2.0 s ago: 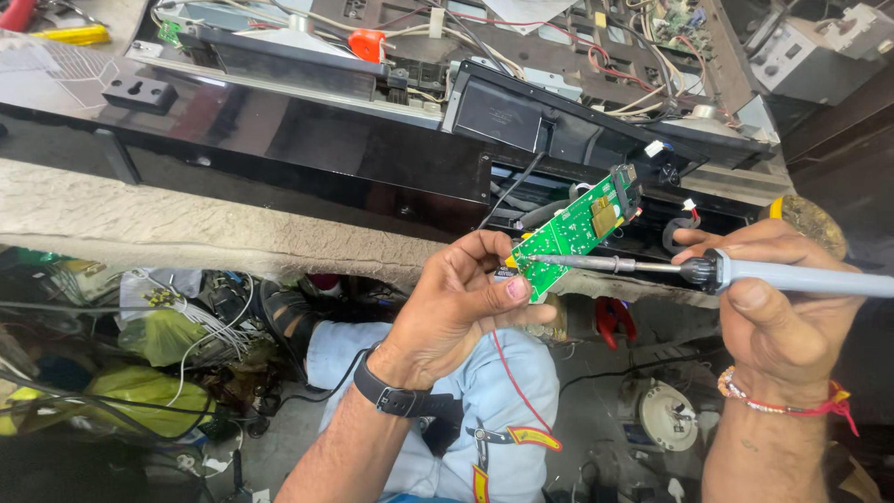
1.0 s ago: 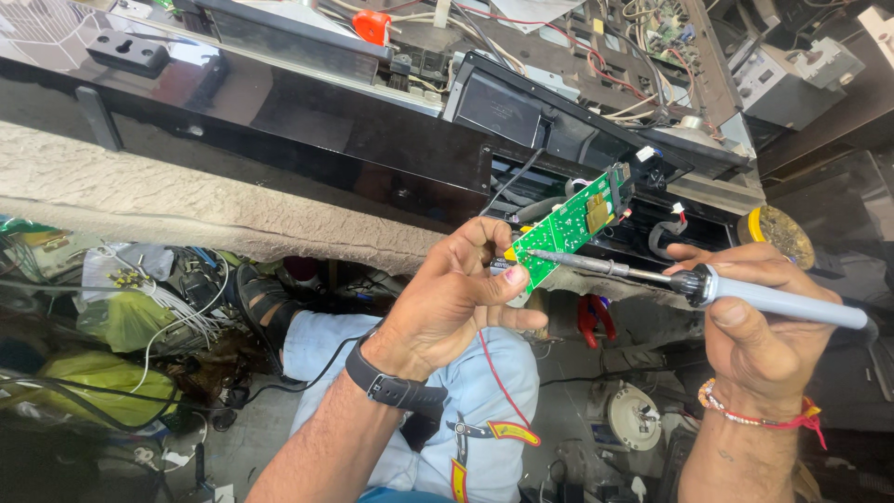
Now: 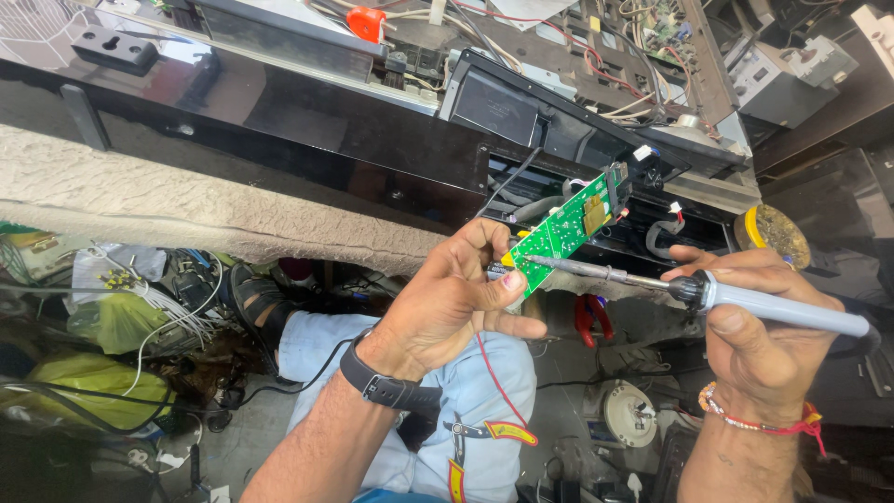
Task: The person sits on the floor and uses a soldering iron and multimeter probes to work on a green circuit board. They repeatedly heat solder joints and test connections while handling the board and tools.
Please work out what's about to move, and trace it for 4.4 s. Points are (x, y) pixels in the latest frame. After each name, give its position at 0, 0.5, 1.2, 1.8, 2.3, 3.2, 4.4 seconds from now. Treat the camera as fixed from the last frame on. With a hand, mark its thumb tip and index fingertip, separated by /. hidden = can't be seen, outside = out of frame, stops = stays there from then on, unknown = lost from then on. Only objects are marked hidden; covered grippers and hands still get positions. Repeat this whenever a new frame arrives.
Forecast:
soldering iron with pale blue handle: (698, 291) (702, 293) (705, 296) (702, 301) (691, 310) (674, 300) (688, 295)
small yellow box capacitor: (507, 260) (508, 262) (510, 264) (509, 259) (514, 253) (512, 253) (522, 250)
left hand: (520, 274)/(510, 252) (522, 276)/(513, 254) (523, 278)/(513, 257) (523, 274)/(506, 260) (514, 265)/(522, 244) (513, 272)/(530, 222) (503, 247)/(540, 222)
right hand: (722, 312)/(716, 283) (725, 317)/(724, 285) (724, 320)/(724, 287) (737, 332)/(733, 298) (731, 340)/(721, 314) (705, 328)/(702, 302) (721, 323)/(709, 293)

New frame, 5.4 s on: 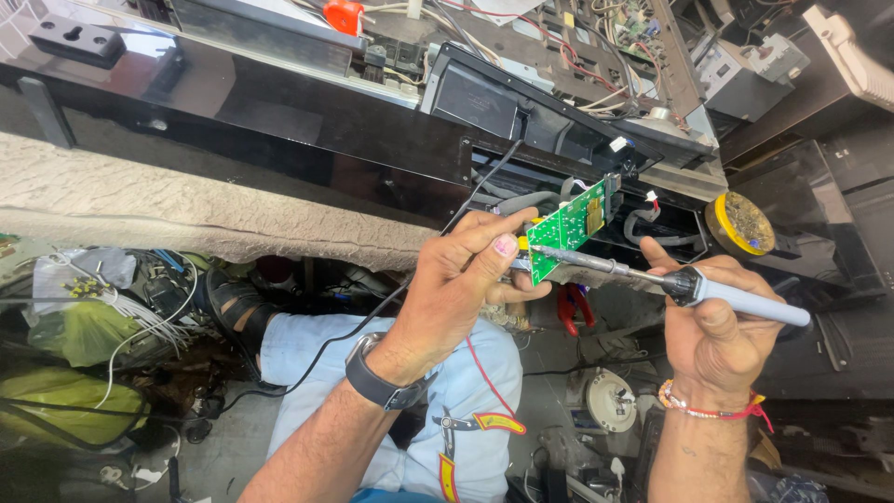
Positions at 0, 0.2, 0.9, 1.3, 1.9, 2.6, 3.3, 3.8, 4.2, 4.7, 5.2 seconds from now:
soldering iron with pale blue handle: (676, 285) (683, 285) (693, 290) (670, 287) (667, 286) (683, 297) (670, 289) (657, 330) (663, 334) (667, 335) (667, 317)
small yellow box capacitor: (522, 243) (530, 242) (536, 239) (518, 237) (517, 239) (515, 241) (511, 240) (509, 241) (527, 260) (527, 270) (520, 262)
left hand: (510, 240)/(538, 213) (517, 239)/(543, 213) (521, 233)/(551, 211) (504, 236)/(530, 217) (506, 242)/(529, 219) (514, 252)/(531, 220) (506, 253)/(514, 229) (512, 260)/(513, 236) (532, 284)/(527, 253) (538, 296)/(529, 260) (528, 292)/(519, 253)
right hand: (716, 308)/(695, 281) (722, 311)/(699, 283) (733, 317)/(714, 290) (706, 316)/(694, 291) (701, 315)/(688, 286) (718, 329)/(711, 296) (703, 317)/(692, 288) (660, 366)/(682, 330) (680, 368)/(681, 333) (686, 368)/(684, 335) (701, 346)/(685, 320)

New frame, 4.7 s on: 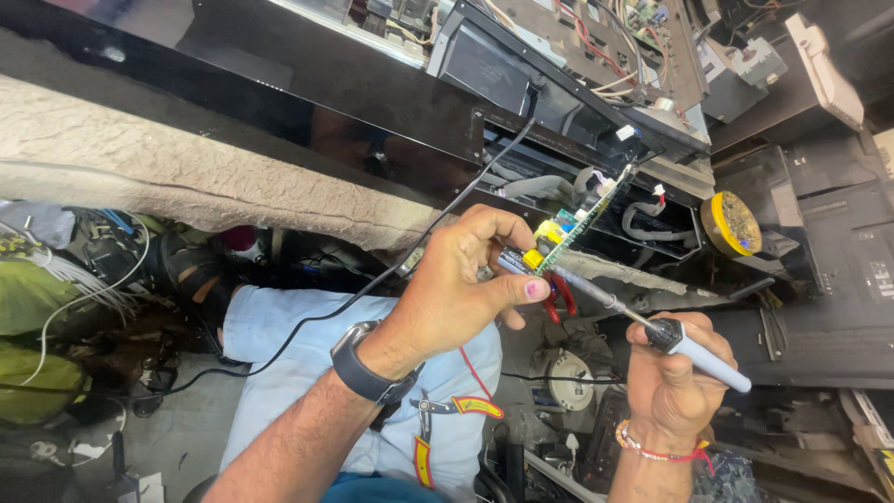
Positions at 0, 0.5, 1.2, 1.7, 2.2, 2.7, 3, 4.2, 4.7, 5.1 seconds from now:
long green circuit board: (581, 221) (573, 216) (575, 215) (572, 222) (569, 219) (571, 221) (577, 219) (561, 242) (570, 265) (570, 265)
soldering iron with pale blue handle: (659, 331) (673, 312) (672, 319) (675, 319) (670, 325) (708, 346) (722, 337) hidden hidden (772, 404)
small yellow box capacitor: (532, 258) (524, 250) (525, 255) (523, 248) (519, 244) (528, 248) (532, 251) (481, 255) outside hidden
left hand: (542, 287)/(534, 248) (531, 282)/(522, 240) (543, 280)/(526, 248) (517, 261)/(522, 240) (513, 252)/(521, 237) (523, 261)/(528, 239) (527, 264)/(531, 246) (468, 272)/(467, 256) outside unknown
right hand: (676, 364)/(675, 332) (694, 344)/(677, 317) (691, 351)/(680, 320) (694, 356)/(687, 323) (684, 357)/(680, 324) (713, 371)/(732, 351) (725, 360)/(743, 340) unknown

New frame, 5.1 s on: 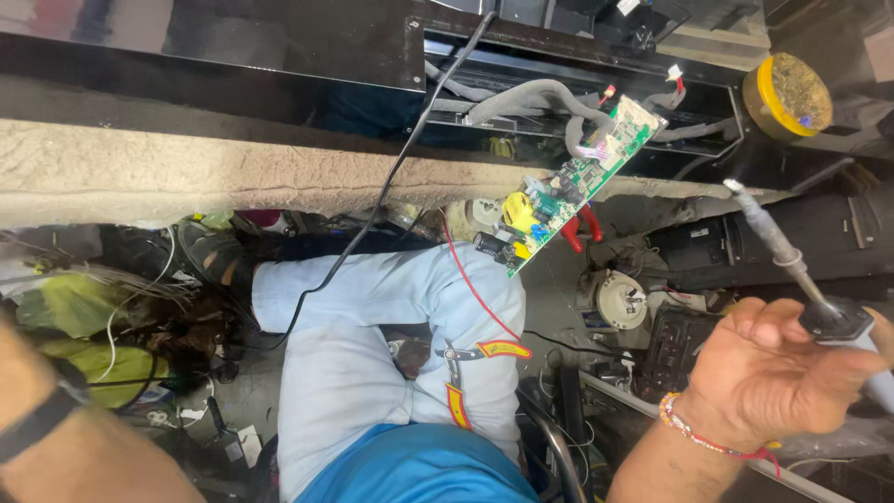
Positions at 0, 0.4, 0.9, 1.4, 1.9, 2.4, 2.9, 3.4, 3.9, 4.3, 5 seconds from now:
long green circuit board: (573, 187) (573, 187) (592, 191) (607, 189) (591, 171) (559, 142) (595, 145) (593, 172) (568, 229) (602, 159) (604, 153)
soldering iron with pale blue handle: (835, 319) (750, 305) (697, 297) (767, 302) (727, 281) (861, 361) (726, 238) (705, 234) stops
right hand: (868, 362)/(849, 323) (743, 361)/(799, 341) (681, 370)/(745, 334) (670, 326)/(769, 321) (565, 293)/(704, 292) (857, 400)/(834, 374) (744, 238)/(713, 232) (558, 317)/(568, 306) (543, 347)/(540, 327) (503, 342)/(484, 328) (581, 405)/(584, 412)

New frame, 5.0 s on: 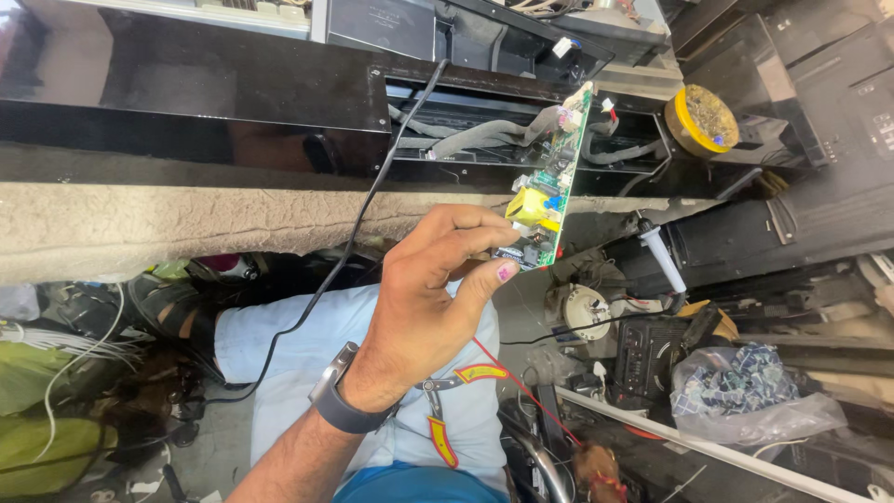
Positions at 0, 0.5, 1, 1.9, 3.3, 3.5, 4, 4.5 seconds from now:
long green circuit board: (556, 177) (551, 179) (548, 177) (549, 184) (549, 188) (555, 179) (542, 115) (560, 117)
grey multimeter probe with red lead: hidden (614, 355) outside (760, 299) (634, 273) (616, 244) (450, 148) (364, 151)
left hand: (508, 270)/(515, 236) (500, 269)/(508, 237) (494, 265)/(498, 234) (507, 271)/(511, 238) (500, 263)/(513, 238) (490, 255)/(515, 239) (446, 214)/(473, 196) (430, 186)/(384, 128)
right hand: (561, 420)/(565, 426) (615, 373)/(623, 372) outside/(671, 470) (737, 319)/(752, 265) (568, 289)/(578, 256) (566, 265)/(563, 240) (489, 225)/(466, 189) (463, 216)/(440, 178)

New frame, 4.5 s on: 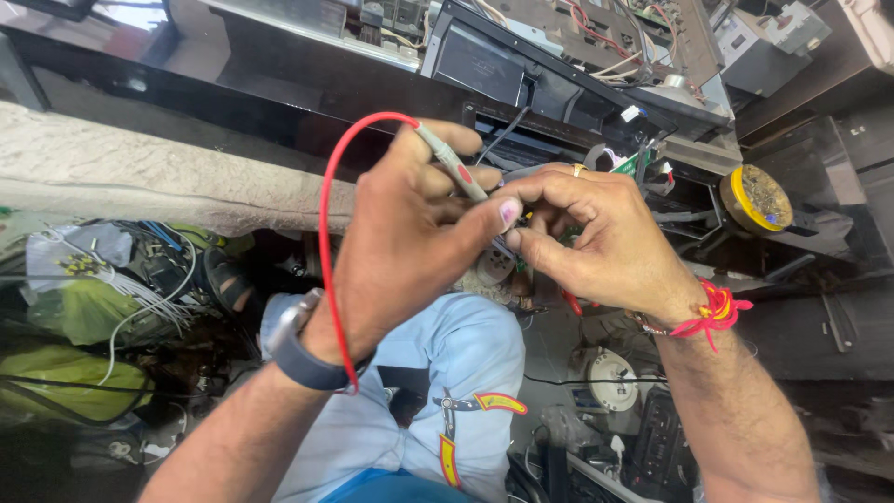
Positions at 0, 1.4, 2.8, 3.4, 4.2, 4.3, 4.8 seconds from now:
long green circuit board: (622, 168) (583, 148) (597, 138) (593, 138) stops
soldering iron with pale blue handle: (693, 303) (693, 303) (693, 303) (779, 410) (714, 320) (712, 319) (711, 307)
grey multimeter probe with red lead: (454, 165) (531, 233) (505, 272) (501, 275) stops
left hand: (502, 202)/(472, 150) (567, 251)/(597, 204) (559, 264)/(595, 203) (560, 260)/(581, 219) (563, 258)/(567, 228) stops
right hand: (519, 239)/(506, 202) (611, 187)/(609, 156) (731, 353)/(680, 334) (816, 434)/(779, 415) (717, 359)/(734, 340) (714, 359)/(733, 338) (715, 352)/(737, 327)

